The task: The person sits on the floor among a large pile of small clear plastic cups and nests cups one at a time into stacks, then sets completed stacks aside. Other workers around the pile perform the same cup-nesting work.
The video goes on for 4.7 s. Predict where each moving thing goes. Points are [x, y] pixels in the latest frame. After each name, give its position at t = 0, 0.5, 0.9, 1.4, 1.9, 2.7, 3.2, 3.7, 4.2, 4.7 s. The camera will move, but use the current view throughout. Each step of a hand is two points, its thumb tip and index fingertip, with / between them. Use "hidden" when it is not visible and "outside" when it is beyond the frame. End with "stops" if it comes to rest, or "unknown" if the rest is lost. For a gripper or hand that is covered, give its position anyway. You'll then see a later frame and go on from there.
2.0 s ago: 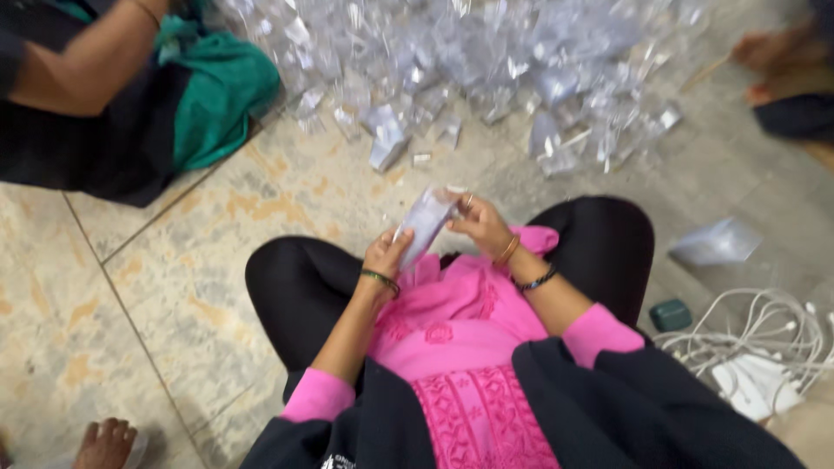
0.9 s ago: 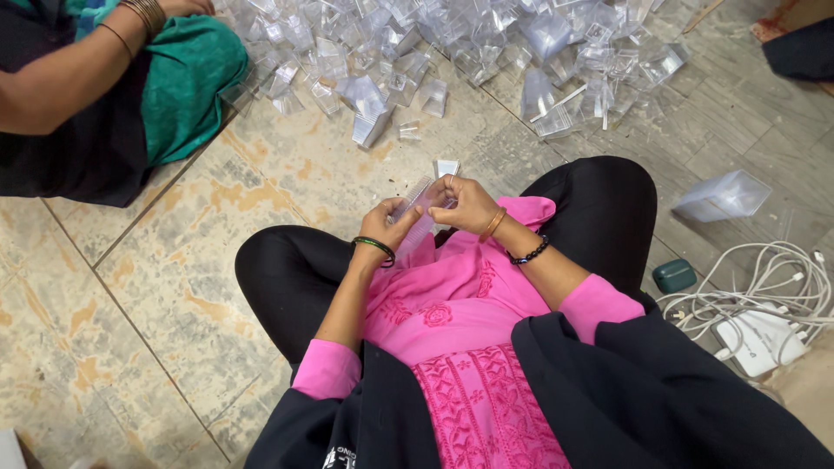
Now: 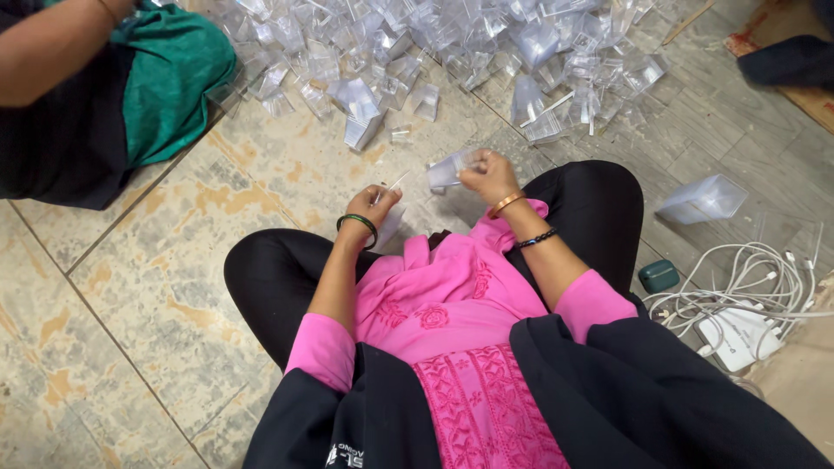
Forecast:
tall stack of clear plastic cups: [386, 219] [418, 236] [397, 198] [415, 201] [409, 166] [396, 195] [406, 194] [390, 203] [378, 205] [425, 256]
small clear plastic cup: [401, 135] [401, 135] [406, 137] [408, 161] hidden hidden hidden hidden hidden hidden
left hand: [400, 191]/[394, 200] [430, 209]/[431, 192] [369, 163]/[391, 159] [393, 164]/[410, 153] [337, 152]/[365, 138] [344, 167]/[381, 149] [408, 200]/[358, 164] [395, 213]/[342, 173] [374, 215]/[331, 180] [412, 270]/[385, 199]
right hand: [456, 171]/[462, 159] [436, 217]/[432, 206] [404, 125]/[423, 112] [419, 152]/[413, 151] [431, 197]/[430, 176] [410, 243]/[421, 196] [428, 233]/[431, 195] [434, 223]/[427, 212] [470, 224]/[456, 194] [419, 194]/[420, 212]

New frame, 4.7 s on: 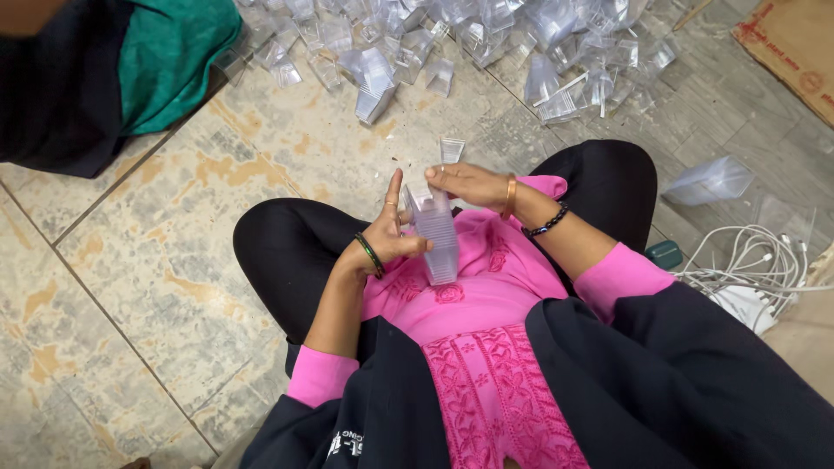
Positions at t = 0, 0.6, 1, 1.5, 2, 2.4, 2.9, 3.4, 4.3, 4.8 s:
tall stack of clear plastic cups: [434, 234] [394, 188] [398, 192] [435, 234] [440, 239] [401, 193] [404, 194] [245, 197] [214, 390] hidden
small clear plastic cup: [444, 192] [444, 192] [444, 192] [444, 192] [444, 192] [444, 192] [444, 192] [444, 192] [434, 192] [651, 146]
left hand: [423, 247]/[394, 176] [399, 202]/[352, 158] [401, 205]/[353, 156] [430, 248]/[399, 167] [437, 253]/[407, 170] [409, 211]/[365, 160] [413, 215]/[366, 161] [239, 154]/[192, 135] [294, 215]/[281, 212] [422, 204]/[409, 185]
right hand: [429, 171]/[428, 192] [436, 227]/[425, 190] [437, 222]/[426, 191] [447, 152]/[448, 159] [439, 179]/[431, 193] [440, 221]/[430, 186] [441, 223]/[431, 187] [478, 172]/[482, 157] [451, 187]/[453, 187] [639, 152]/[680, 120]

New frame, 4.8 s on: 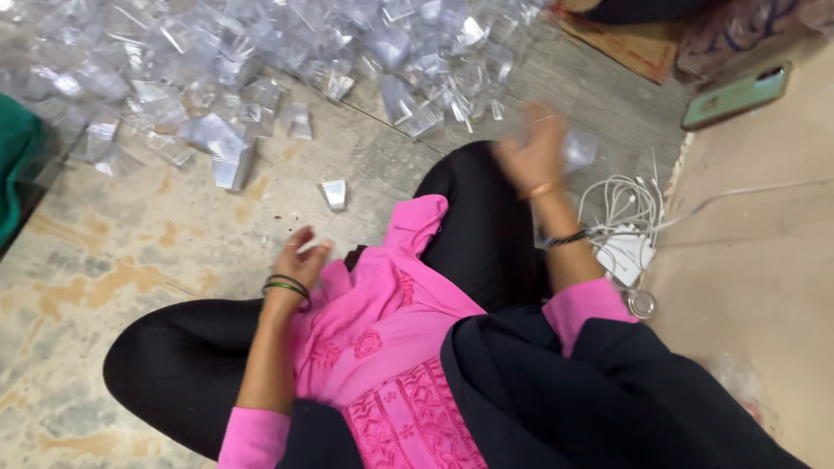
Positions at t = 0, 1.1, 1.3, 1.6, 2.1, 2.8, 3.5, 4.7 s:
pile of loose clear plastic cups: [280, 59] [280, 59] [280, 59] outside outside [218, 1] outside outside
left hand: [326, 245]/[307, 229] [227, 171]/[201, 158] [166, 100]/[112, 83] [157, 51]/[83, 25] [149, 43]/[102, 45] [258, 128]/[231, 127] [266, 124]/[242, 138] [270, 150]/[277, 136]
right hand: [504, 140]/[526, 103] [351, 100]/[356, 51] [302, 24]/outside outside outside unknown

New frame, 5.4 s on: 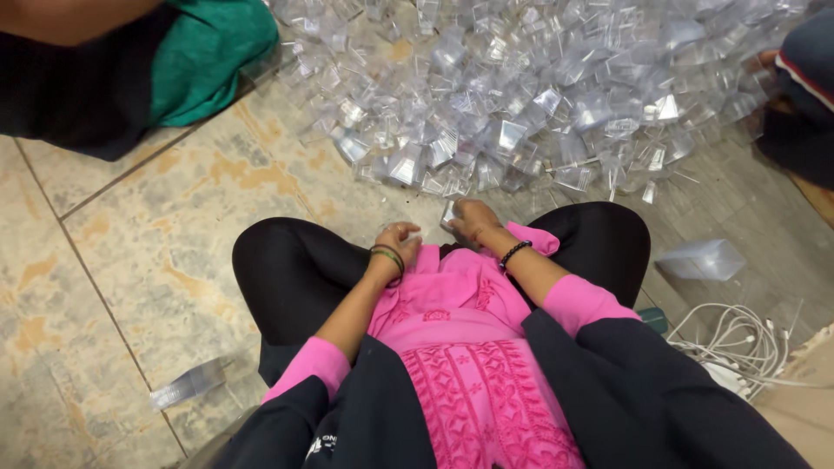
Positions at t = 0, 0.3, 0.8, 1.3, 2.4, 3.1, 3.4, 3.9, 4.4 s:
short stack of clear plastic cups: [413, 238] [414, 227] [421, 208] [404, 203] [417, 211] [427, 211] [424, 223] [422, 210] [427, 216]
left hand: [424, 233]/[419, 222] [424, 201]/[410, 188] [428, 200]/[420, 179] [407, 185]/[400, 184] [422, 187]/[417, 187] [434, 198]/[427, 185] [428, 199]/[430, 197] [403, 175]/[426, 184] [405, 180]/[433, 186]
right hand: [442, 216]/[449, 203] [412, 210]/[407, 205] [439, 178]/[437, 174] [420, 189]/[417, 156] [421, 193]/[415, 163] [430, 188]/[433, 199] [426, 201]/[420, 204] [446, 190]/[444, 170] [423, 226]/[416, 207]

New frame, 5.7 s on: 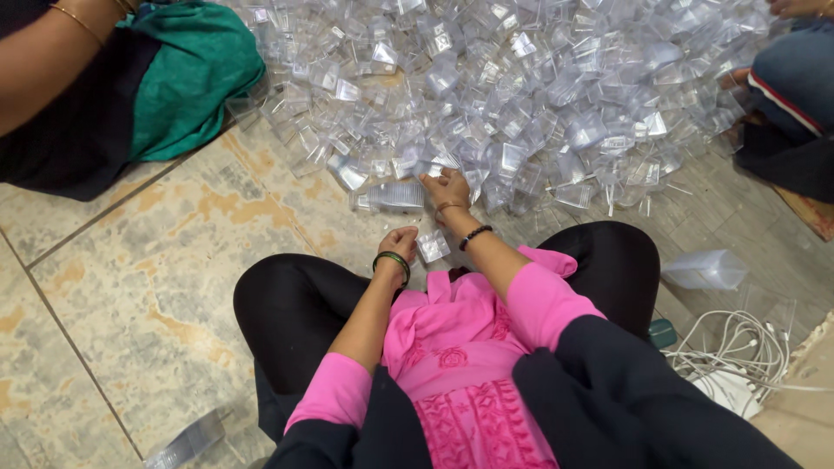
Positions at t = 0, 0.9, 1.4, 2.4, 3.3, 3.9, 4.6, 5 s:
short stack of clear plastic cups: hidden [415, 227] [389, 226] [413, 240] [395, 229] [413, 234] [417, 229] [399, 232]
left hand: [419, 222]/[419, 223] [427, 236]/[422, 209] [396, 205]/[383, 195] [421, 235]/[421, 222] [404, 213]/[399, 202] [418, 223]/[416, 206] [429, 247]/[407, 194] [413, 226]/[400, 197]
right hand: [411, 162]/[438, 156] [437, 240]/[431, 231] [441, 252]/[429, 247] [423, 233]/[417, 229] [463, 194]/[469, 186] [424, 211]/[409, 201] [450, 217]/[437, 210] [444, 240]/[437, 230]

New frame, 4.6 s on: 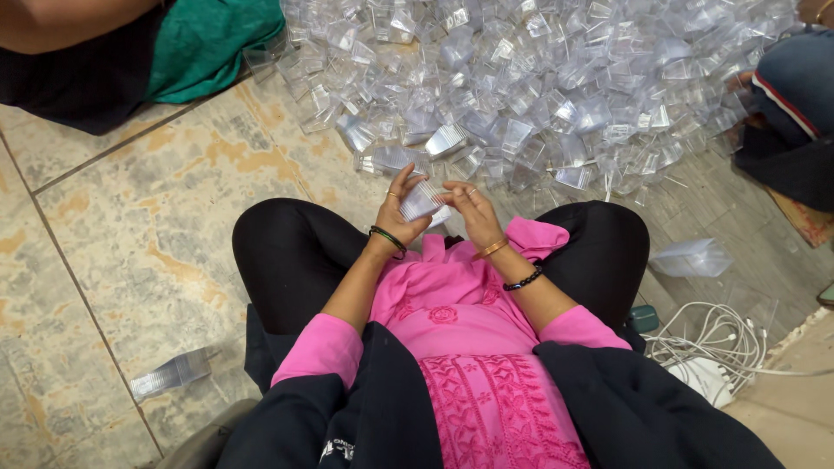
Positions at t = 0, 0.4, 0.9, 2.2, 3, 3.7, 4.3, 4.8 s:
short stack of clear plastic cups: [440, 216] [440, 216] [440, 216] [440, 216] [440, 216] [440, 216] [440, 221] [448, 234]
short stack of clear plastic cups: [420, 199] [401, 204] [437, 223] [419, 220] [424, 199] [449, 185] [441, 221] [448, 232]
left hand: [429, 219]/[413, 164] [416, 198]/[405, 169] [447, 214]/[447, 204] [434, 216]/[420, 196] [422, 193]/[422, 177] [414, 209]/[385, 166] [363, 171]/[359, 149] [402, 191]/[392, 158]
right hand: [453, 189]/[441, 183] [445, 214]/[439, 204] [462, 185]/[458, 172] [440, 201]/[434, 198] [442, 189]/[438, 176] [450, 195]/[447, 187] [458, 225]/[457, 213] [390, 146]/[383, 128]

